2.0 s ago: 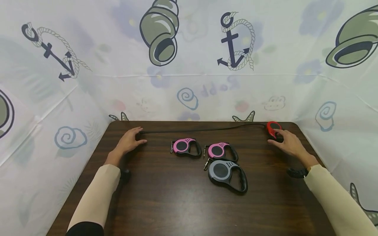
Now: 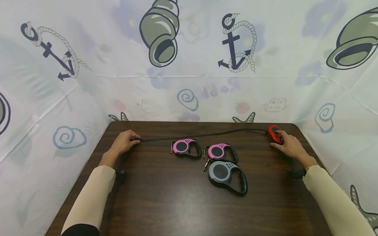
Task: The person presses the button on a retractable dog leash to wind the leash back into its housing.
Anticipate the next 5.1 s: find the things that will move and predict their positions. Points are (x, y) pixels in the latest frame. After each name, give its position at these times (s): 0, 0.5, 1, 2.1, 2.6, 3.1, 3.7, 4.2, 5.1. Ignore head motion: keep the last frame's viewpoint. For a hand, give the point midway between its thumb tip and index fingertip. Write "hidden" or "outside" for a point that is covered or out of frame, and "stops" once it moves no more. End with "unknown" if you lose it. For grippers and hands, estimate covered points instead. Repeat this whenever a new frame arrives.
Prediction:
red retractable dog leash: (276, 134) (276, 135) (277, 135) (278, 133) (279, 133) (282, 133) (285, 135) (286, 139) (289, 146)
left hand: (136, 140) (134, 141) (134, 141) (132, 139) (132, 139) (130, 141) (124, 142) (118, 141) (114, 143)
right hand: (269, 138) (270, 137) (270, 138) (273, 135) (274, 131) (278, 130) (282, 130) (283, 135) (287, 138)

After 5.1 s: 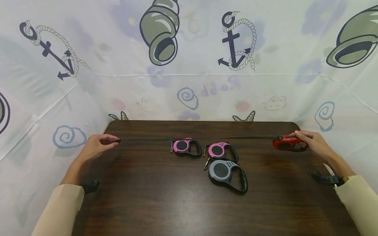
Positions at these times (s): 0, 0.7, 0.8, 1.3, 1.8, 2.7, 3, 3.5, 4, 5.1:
red retractable dog leash: (289, 144) (291, 146) (291, 146) (291, 145) (290, 146) (283, 145) (281, 145) (276, 145) (271, 144) (258, 143)
left hand: (114, 142) (114, 143) (114, 143) (113, 142) (115, 142) (122, 139) (124, 139) (128, 137) (135, 136) (145, 138)
right hand: (287, 135) (287, 137) (287, 138) (287, 138) (285, 139) (279, 141) (275, 140) (270, 140) (265, 140) (252, 140)

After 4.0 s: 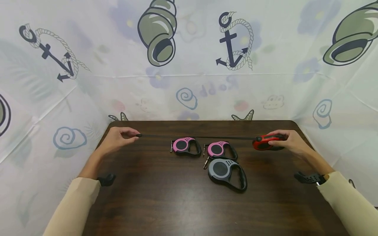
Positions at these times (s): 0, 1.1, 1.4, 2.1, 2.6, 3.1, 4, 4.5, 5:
red retractable dog leash: (269, 143) (256, 142) (254, 142) (248, 143) (242, 144) (235, 146) (222, 150) (216, 151) (210, 153)
left hand: (134, 137) (144, 139) (146, 139) (156, 141) (162, 143) (169, 146) (177, 150) (181, 152) (184, 155)
right hand: (263, 139) (251, 139) (249, 139) (243, 140) (238, 141) (232, 144) (219, 147) (211, 149) (205, 151)

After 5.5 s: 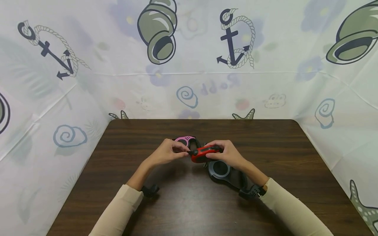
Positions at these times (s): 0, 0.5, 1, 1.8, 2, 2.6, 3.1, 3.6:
red retractable dog leash: (205, 154) (199, 156) (190, 158) (185, 163) stops
left hand: (184, 154) (179, 154) (170, 156) (165, 162) (166, 162) (167, 159) stops
right hand: (201, 151) (194, 151) (185, 152) (180, 157) (180, 158) (183, 156) (185, 157) (186, 158)

